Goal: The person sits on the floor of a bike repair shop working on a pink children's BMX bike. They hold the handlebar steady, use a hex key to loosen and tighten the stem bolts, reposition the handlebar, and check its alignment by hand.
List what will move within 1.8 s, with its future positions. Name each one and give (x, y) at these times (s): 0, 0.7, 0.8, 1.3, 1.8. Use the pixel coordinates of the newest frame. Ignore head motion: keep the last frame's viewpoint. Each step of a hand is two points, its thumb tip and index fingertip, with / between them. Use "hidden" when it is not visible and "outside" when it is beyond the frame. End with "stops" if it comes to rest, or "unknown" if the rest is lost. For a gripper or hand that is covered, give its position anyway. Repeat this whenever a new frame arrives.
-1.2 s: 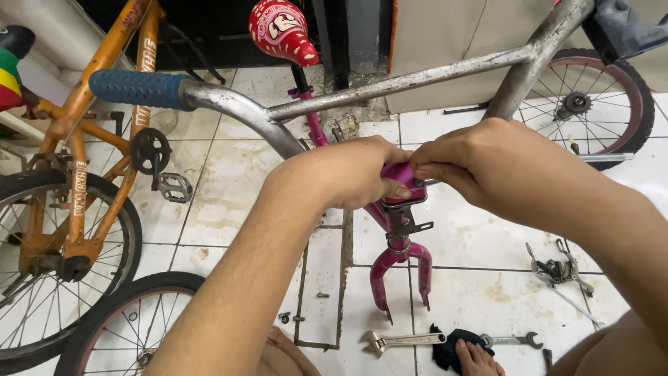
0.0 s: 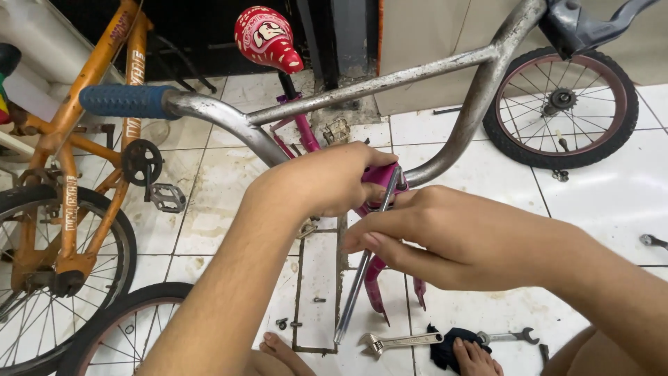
long silver hex key: (365, 261) (380, 256) (416, 221) (448, 55) (414, 42)
left hand: (374, 198)/(386, 165) (378, 200)/(396, 185) (391, 203)/(385, 195) (384, 203)/(389, 170) (382, 199)/(387, 169)
right hand: (375, 242)/(359, 265) (408, 199)/(392, 190) (431, 179)/(412, 168) (443, 106)/(436, 81) (385, 82)/(398, 75)

